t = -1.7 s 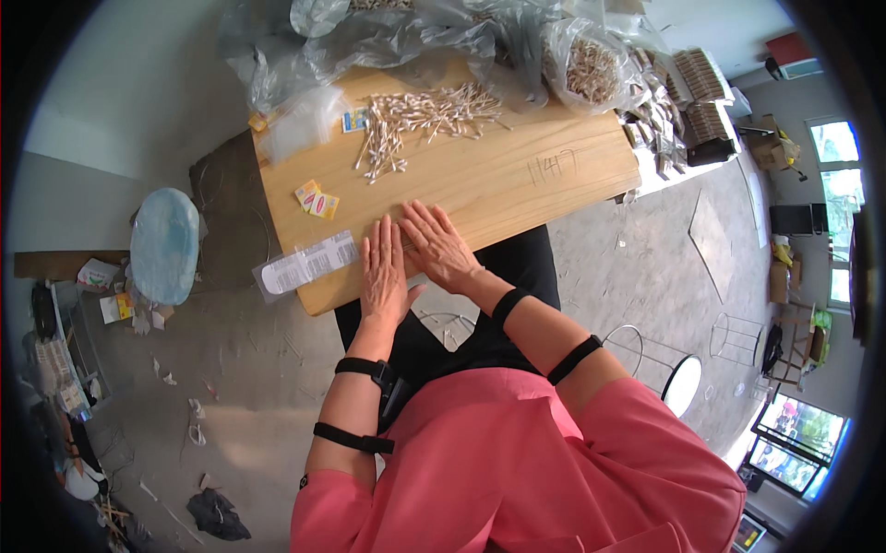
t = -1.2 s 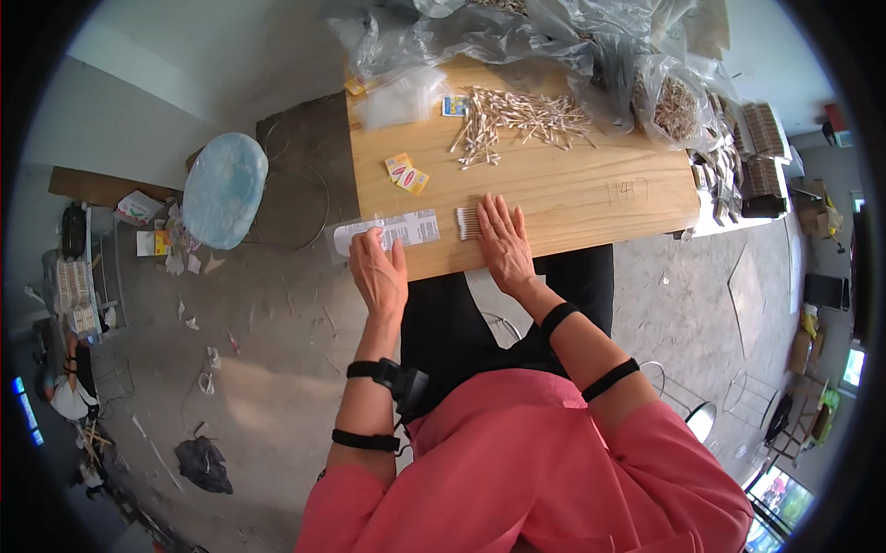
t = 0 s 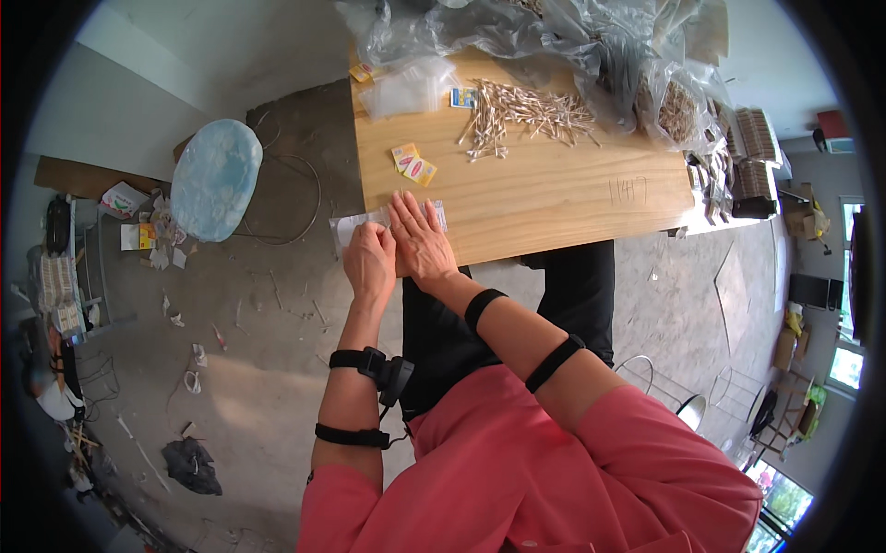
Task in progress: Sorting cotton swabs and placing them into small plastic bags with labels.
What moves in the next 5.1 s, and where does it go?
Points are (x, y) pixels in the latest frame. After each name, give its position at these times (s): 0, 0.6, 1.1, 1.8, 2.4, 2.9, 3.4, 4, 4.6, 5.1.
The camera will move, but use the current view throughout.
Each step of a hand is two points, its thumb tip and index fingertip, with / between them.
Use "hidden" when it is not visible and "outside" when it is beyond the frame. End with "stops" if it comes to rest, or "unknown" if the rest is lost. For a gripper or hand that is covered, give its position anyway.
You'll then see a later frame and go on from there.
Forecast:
yellow and pink label: (419, 171) (419, 171) (419, 171) (422, 168) (409, 212) (409, 228) (419, 282) (404, 213) (403, 219) (398, 221)
left hand: (386, 229)/(377, 230) (349, 217)/(356, 221) (342, 214)/(350, 217) (364, 214)/(362, 216) (384, 228)/(375, 216) (354, 243)/(341, 235) (411, 275)/(412, 272) (349, 212)/(344, 213) stops
right hand: (401, 242)/(392, 204) (399, 216)/(390, 181) (413, 211)/(405, 182) (436, 175)/(438, 161) (421, 210)/(432, 195) (423, 234)/(424, 228) (420, 270)/(419, 253) (413, 212)/(418, 214) (416, 217)/(422, 210) (411, 221)/(416, 219)

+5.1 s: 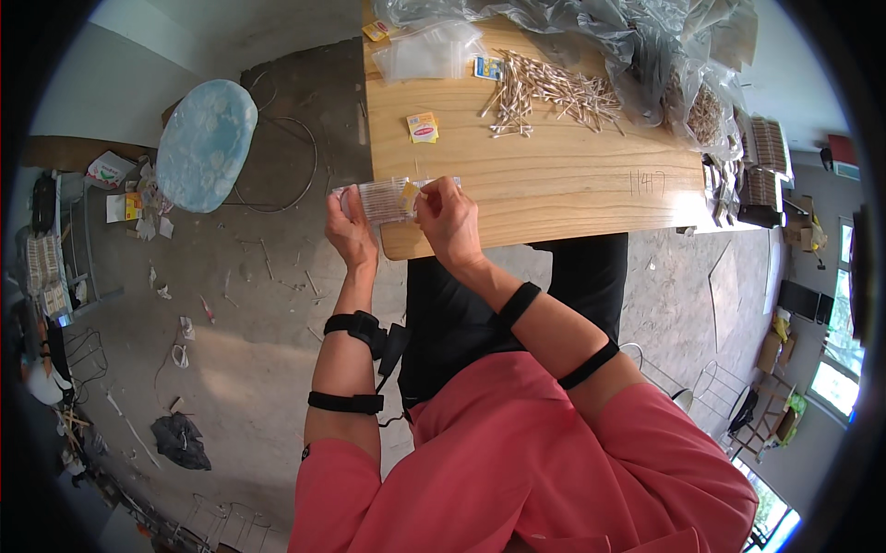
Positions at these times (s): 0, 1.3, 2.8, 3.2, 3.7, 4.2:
yellow and pink label: (408, 198) (387, 203) stops
right hand: (422, 198)/(428, 195) (398, 190)/(401, 182) (422, 199)/(424, 188) (417, 198)/(417, 198) (398, 197)/(405, 181) (408, 195)/(411, 185)

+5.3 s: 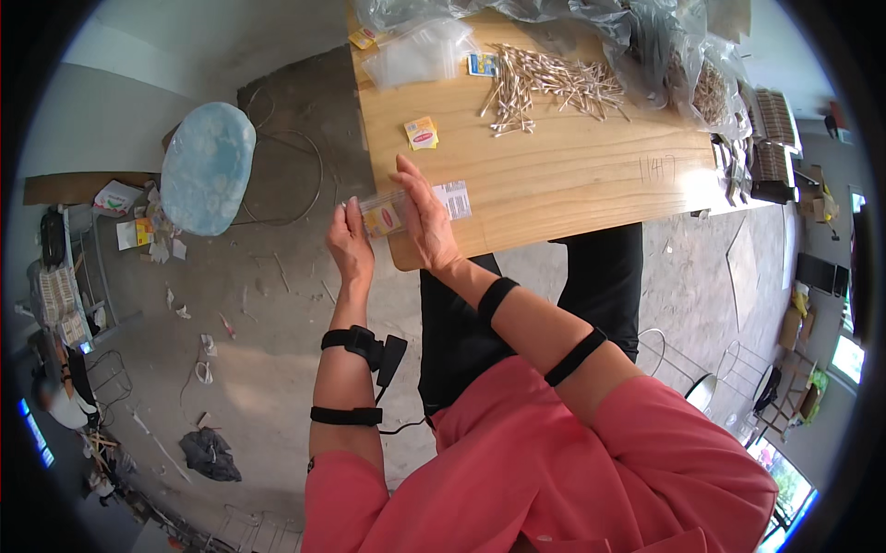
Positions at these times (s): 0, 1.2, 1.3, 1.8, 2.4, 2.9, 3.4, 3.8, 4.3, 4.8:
left hand: (353, 199)/(359, 216) (342, 204)/(358, 215) (338, 211)/(355, 220) (359, 215)/(362, 221) (372, 215)/(369, 217) (376, 217)/(373, 217) (376, 218)/(374, 214) (377, 218)/(375, 214) (358, 215)/(371, 220) (345, 209)/(362, 213)
right hand: (409, 198)/(397, 175) (423, 205)/(413, 183) (425, 214)/(417, 196) (403, 218)/(399, 207) (418, 195)/(414, 193) (410, 200)/(405, 198) (399, 206)/(399, 202) (395, 207)/(400, 200) (397, 208)/(409, 195) (415, 201)/(419, 189)

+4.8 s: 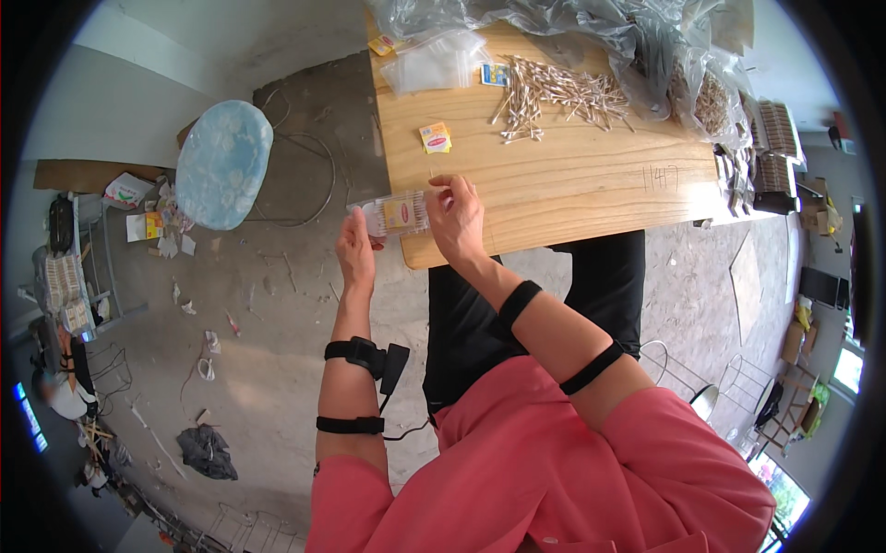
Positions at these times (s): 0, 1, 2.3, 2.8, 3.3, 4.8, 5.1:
left hand: (360, 206)/(375, 213) (365, 198)/(374, 216) (367, 198)/(372, 217) (365, 198)/(371, 215) (378, 206)/(373, 194) (497, 197)/(498, 177) (498, 204)/(499, 188)
right hand: (428, 202)/(432, 191) (439, 190)/(430, 174) (426, 189)/(423, 177) (432, 190)/(426, 170) (501, 191)/(493, 174) (549, 161)/(544, 156) (535, 150)/(536, 145)

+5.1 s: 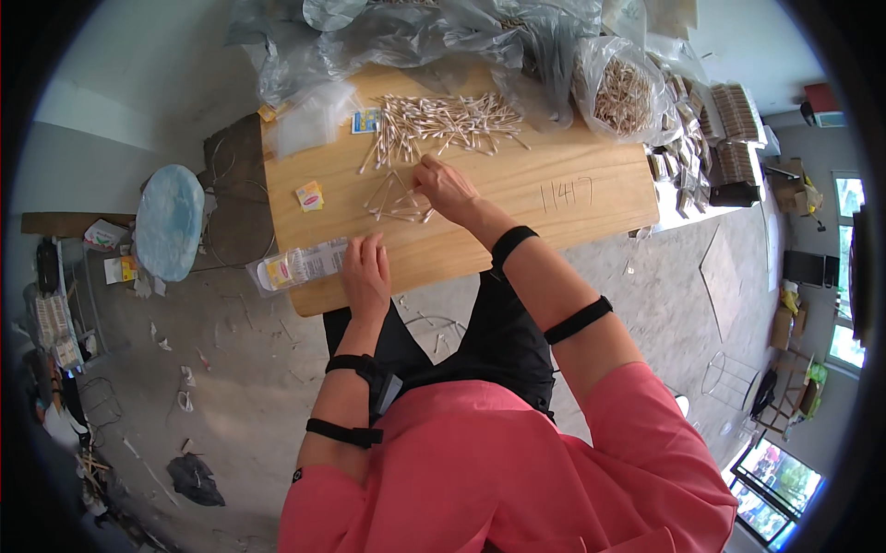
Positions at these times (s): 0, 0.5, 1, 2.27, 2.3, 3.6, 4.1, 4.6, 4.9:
small bunch of cotton swabs: (397, 207) (397, 207) (397, 207) (398, 212) (398, 211) (400, 213) (396, 246) stops
single cotton swab: (411, 189) (532, 161) hidden hidden hidden hidden hidden hidden hidden
left hand: (380, 248)/(378, 233) (383, 248)/(378, 231) (379, 248)/(372, 232) (386, 229)/(380, 212) (384, 225)/(375, 208) (389, 233)/(387, 228) (383, 252)/(380, 250) (392, 250)/(386, 246) (390, 249)/(384, 234)
right hand: (418, 187)/(420, 182) (546, 163)/(547, 160) (622, 119)/(626, 110) (489, 175)/(486, 169) (510, 163)/(506, 157) (442, 219)/(442, 215) (412, 219)/(414, 215) (422, 220)/(424, 215) (402, 224)/(402, 218)

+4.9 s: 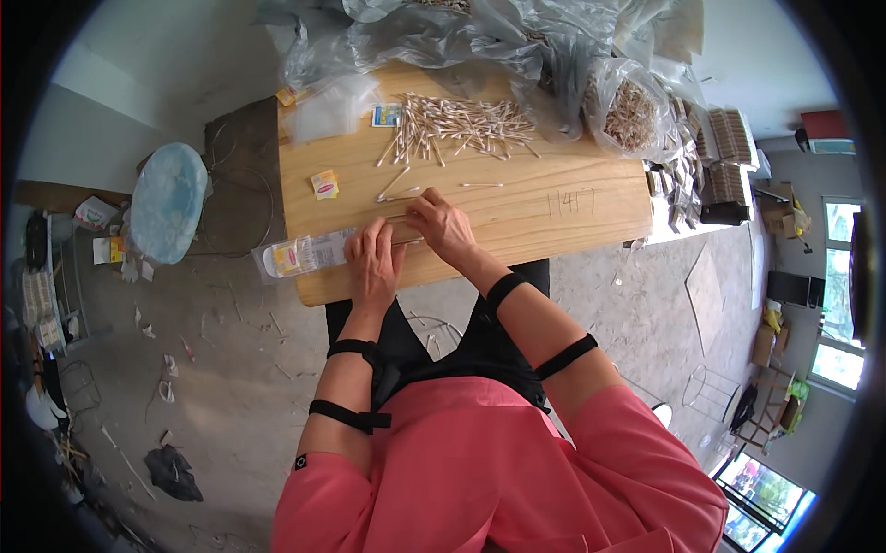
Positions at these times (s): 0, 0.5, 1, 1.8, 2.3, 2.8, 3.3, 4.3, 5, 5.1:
single cotton swab: (482, 184) (482, 184) (482, 184) (440, 205) hidden hidden hidden hidden hidden hidden
right hand: (413, 220)/(412, 214) (409, 194)/(412, 190) (413, 175)/(410, 168) (451, 183)/(457, 183) (424, 219)/(430, 214) (415, 154)/(424, 151) (440, 198)/(442, 190) (440, 168)/(449, 166) (635, 116)/(641, 123) (606, 122)/(613, 123)

